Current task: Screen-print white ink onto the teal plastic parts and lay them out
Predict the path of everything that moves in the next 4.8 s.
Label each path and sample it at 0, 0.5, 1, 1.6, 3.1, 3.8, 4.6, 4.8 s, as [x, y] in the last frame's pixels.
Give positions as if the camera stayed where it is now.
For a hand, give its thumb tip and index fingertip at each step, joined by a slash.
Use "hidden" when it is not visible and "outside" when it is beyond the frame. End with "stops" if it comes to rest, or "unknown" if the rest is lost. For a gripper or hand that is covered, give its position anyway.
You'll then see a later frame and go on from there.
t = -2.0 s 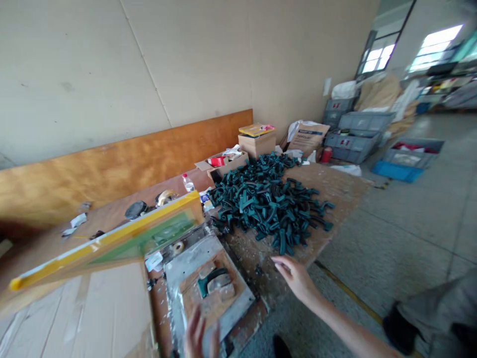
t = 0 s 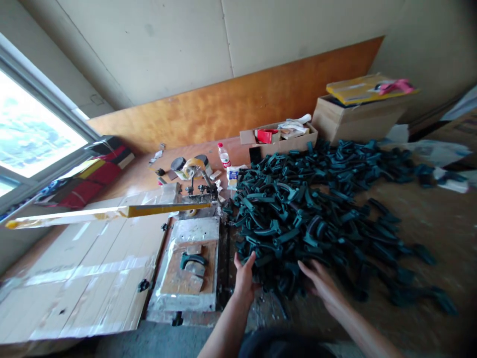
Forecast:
yellow-edged screen printing frame: [119, 213] [119, 213] [119, 213] [122, 243] [169, 267] [113, 236] [111, 213] [111, 213]
small ink squeegee: hidden hidden hidden [138, 214] [131, 279] [133, 210] stops
pile of teal plastic parts: [313, 214] [295, 216] [204, 231] stops
teal plastic handle part: [192, 260] [192, 260] [192, 260] [192, 260] [192, 260] [192, 260] [139, 266] [141, 269]
left hand: [253, 251]/[238, 252] [250, 271]/[239, 260] [131, 251]/[141, 244] [74, 237]/[105, 234] [143, 273]/[153, 264] [74, 231]/[106, 227] [139, 275]/[145, 273] [141, 279]/[145, 276]
right hand: [301, 261]/[300, 258] [305, 272]/[312, 264] unknown

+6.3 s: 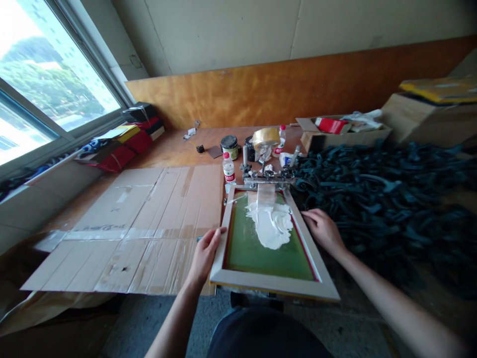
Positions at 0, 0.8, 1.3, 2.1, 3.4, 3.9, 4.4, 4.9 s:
yellow-edged screen printing frame: [267, 239] [263, 238] [266, 237] [263, 168] [268, 233] [263, 236] [263, 238] [273, 210]
small ink squeegee: [266, 196] [272, 228] [269, 198] hidden [271, 190] [269, 227] [279, 248] [271, 180]
teal plastic handle part: hidden hidden hidden [240, 247] hidden [195, 249] stops
left hand: [220, 230]/[225, 228] [227, 242]/[224, 233] [223, 230]/[224, 226] [241, 240]/[247, 248] [216, 218]/[225, 219] [228, 242]/[224, 232] [229, 241]/[225, 232] [209, 198]/[223, 202]
right hand: [299, 216]/[293, 213] [281, 234]/[277, 239] [276, 196]/[272, 182] [264, 247]/[265, 246] unknown

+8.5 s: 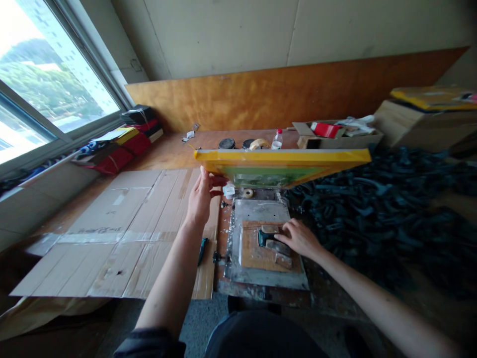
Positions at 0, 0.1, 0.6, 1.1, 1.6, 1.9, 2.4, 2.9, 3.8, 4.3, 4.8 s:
yellow-edged screen printing frame: [274, 167] [270, 168] [270, 168] [270, 168] [273, 203] [261, 239] [259, 239] [261, 239] [271, 164] stops
small ink squeegee: hidden hidden hidden hidden [269, 178] [269, 178] [273, 247] [269, 214] hidden hidden hidden
teal plastic handle part: [268, 239] [267, 237] [172, 257] [173, 258] stops
teal plastic handle part: hidden hidden hidden [309, 229] [269, 236] hidden hidden hidden [241, 247] hidden hidden
teal plastic handle part: hidden hidden hidden hidden hidden hidden hidden hidden hidden [364, 224] [331, 218]
left hand: [202, 168]/[219, 176] [219, 192]/[229, 194] [186, 252]/[187, 259] unknown
right hand: [280, 230]/[288, 230] [276, 235]/[280, 238] [327, 232]/[322, 229] [311, 229]/[307, 226] [284, 240]/[271, 235] [285, 209]/[284, 195] [279, 249]/[277, 253] [267, 226]/[259, 215] [248, 260]/[249, 257] [370, 227]/[362, 218] [337, 225]/[330, 217]

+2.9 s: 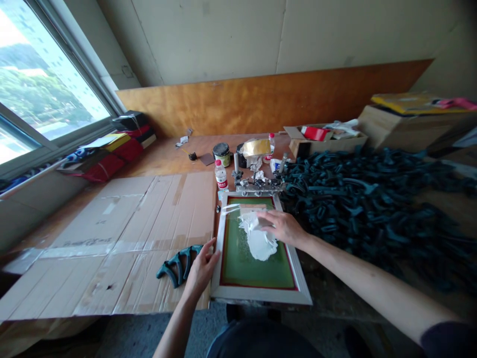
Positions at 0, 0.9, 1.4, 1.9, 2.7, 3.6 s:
yellow-edged screen printing frame: [258, 244] [264, 169] [264, 169] [264, 169] [262, 235] [255, 245]
small ink squeegee: [264, 219] hidden hidden hidden [262, 193] [258, 238]
teal plastic handle part: hidden [238, 254] hidden hidden [157, 281] [157, 281]
teal plastic handle part: hidden hidden [356, 224] [324, 219] hidden hidden
left hand: [220, 250]/[216, 241] [240, 257]/[249, 264] unknown
right hand: [263, 230]/[255, 219] [245, 266]/[246, 263] [361, 227]/[353, 219] [330, 227]/[324, 219] unknown

